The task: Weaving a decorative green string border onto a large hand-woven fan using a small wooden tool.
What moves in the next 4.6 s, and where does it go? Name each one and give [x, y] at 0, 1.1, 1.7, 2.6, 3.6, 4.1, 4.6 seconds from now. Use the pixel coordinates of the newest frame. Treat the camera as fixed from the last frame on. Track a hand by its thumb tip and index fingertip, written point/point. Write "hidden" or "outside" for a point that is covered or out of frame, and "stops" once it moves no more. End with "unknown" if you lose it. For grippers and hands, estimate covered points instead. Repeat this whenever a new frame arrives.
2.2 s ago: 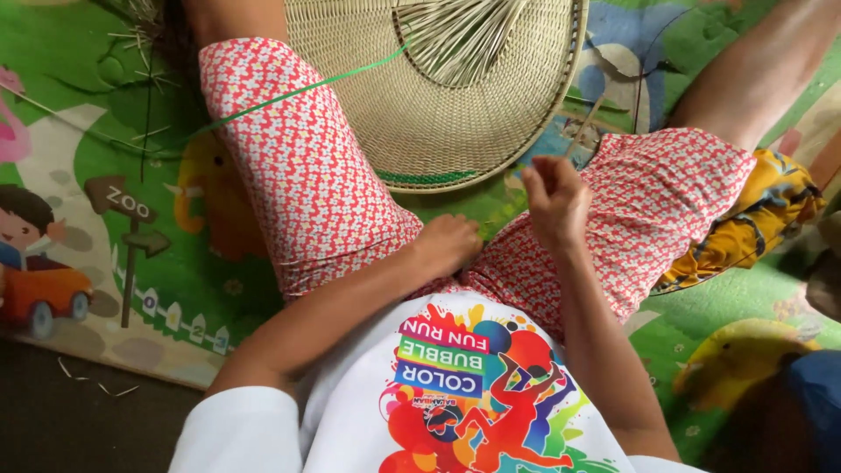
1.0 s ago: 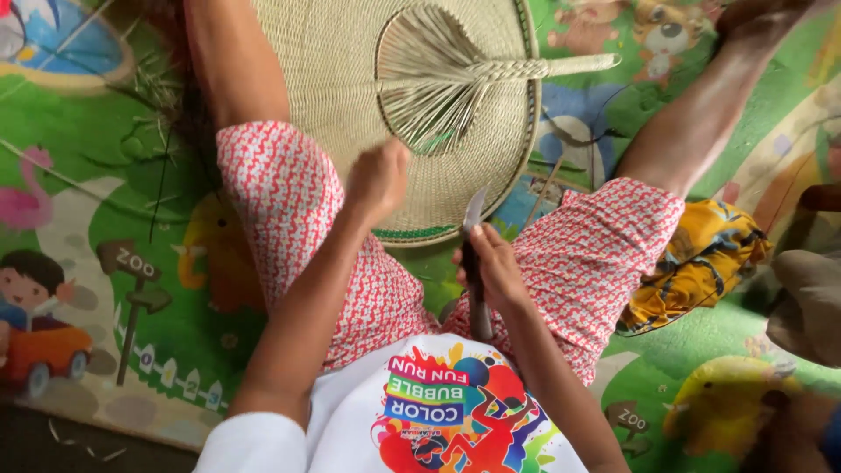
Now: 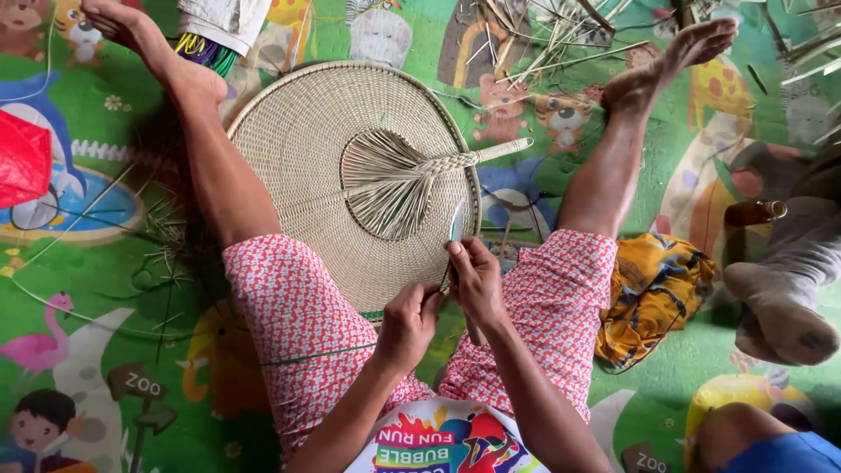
curved knife with dark handle: [457, 267] [528, 250] stops
green string: [335, 352] [379, 286] [356, 338] [404, 287] [622, 289] [416, 370] [415, 346]
left hand: [440, 292]/[439, 294] [397, 267]/[399, 268] [399, 291]/[399, 295] [408, 284]/[413, 287] [78, 309]/[83, 324] [407, 361]/[419, 368] unknown
right hand: [458, 243]/[448, 246] [531, 225]/[557, 210] [406, 282]/[409, 281] [418, 274]/[420, 283] [657, 280]/[653, 274] [425, 365]/[420, 353] [505, 263]/[519, 267]

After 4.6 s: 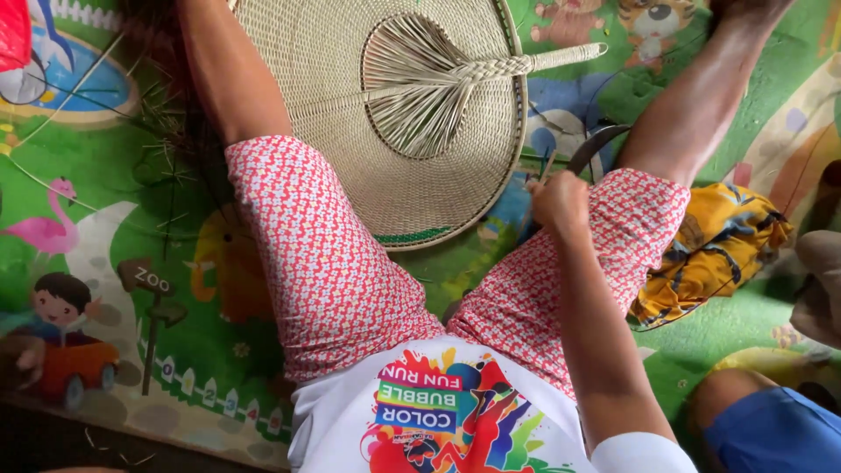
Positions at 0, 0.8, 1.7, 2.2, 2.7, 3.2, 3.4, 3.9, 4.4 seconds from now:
green string: [419, 281] [422, 245] [424, 217] [316, 289] [329, 299] [329, 299] [328, 300] [329, 300] [341, 310]
small wooden stick tool: [544, 173] [476, 219] [479, 200] [537, 209] [521, 220] [490, 218] stops
right hand: [532, 187]/[547, 192] [436, 231]/[444, 237] [420, 207]/[443, 227] [565, 193]/[525, 210] [522, 211]/[524, 209] [483, 211]/[491, 211] [482, 211]/[490, 211] [484, 212]/[503, 210] [490, 208]/[496, 214]

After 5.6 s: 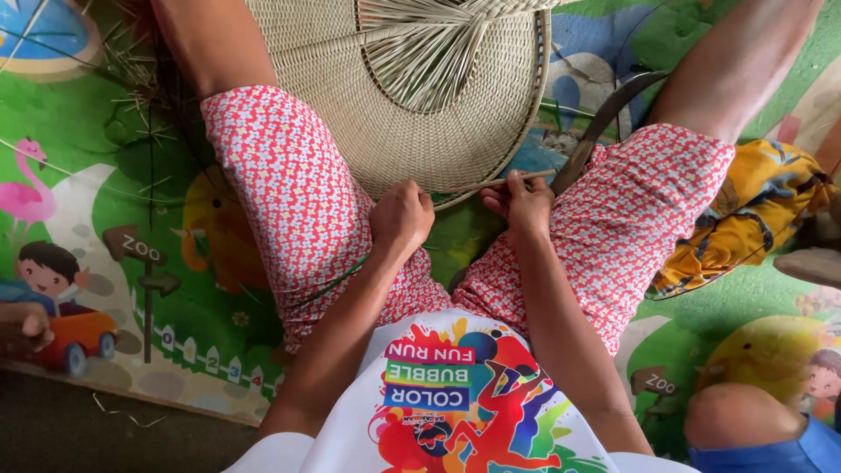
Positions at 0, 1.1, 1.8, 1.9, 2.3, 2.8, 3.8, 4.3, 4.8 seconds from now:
green string: [342, 276] [343, 275] [344, 275] [346, 271] [337, 253] [343, 247] [352, 236] stops
small wooden stick tool: [499, 181] [523, 189] [451, 192] [462, 184] [521, 139] [561, 164] [515, 168] stops
left hand: [423, 195]/[419, 198] [432, 193]/[420, 195] [429, 197]/[420, 196] [414, 197]/[407, 197] [449, 197]/[457, 186] [447, 196]/[455, 197] [434, 201]/[434, 203] stops
right hand: [518, 172]/[517, 175] [536, 168]/[528, 166] [449, 195]/[454, 199] [462, 188]/[466, 195] [507, 161]/[504, 173] [567, 147]/[564, 147] [509, 157]/[521, 161] stops

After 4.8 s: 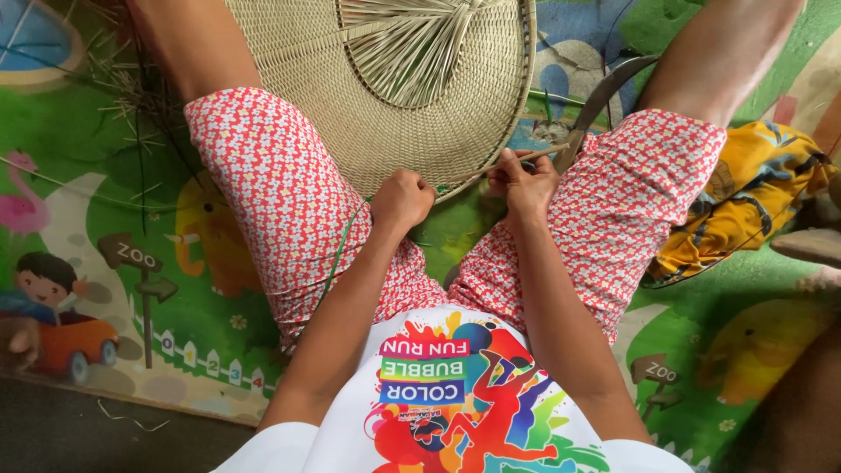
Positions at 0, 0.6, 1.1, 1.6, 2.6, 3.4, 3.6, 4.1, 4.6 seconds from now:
green string: [343, 239] [335, 239] [334, 240] [331, 241] [334, 243] [314, 195] [322, 197] [312, 204] [308, 205]
small wooden stick tool: [507, 163] [514, 162] [514, 162] [512, 163] [515, 175] [540, 151] [558, 146] [584, 128] [529, 159]
left hand: [422, 191]/[427, 193] [425, 185]/[428, 188] [434, 187]/[434, 190] [427, 185]/[417, 189] [443, 189]/[430, 189] [406, 189]/[405, 181] [399, 190]/[404, 190] [448, 180]/[453, 168] [455, 178]/[471, 162]
right hand: [506, 149]/[517, 153] [515, 148]/[525, 152] [513, 149]/[525, 153] [513, 149]/[524, 152] [516, 152]/[513, 155] [506, 167]/[515, 170] [521, 161]/[529, 165] [577, 127]/[557, 148] [549, 142]/[545, 143]

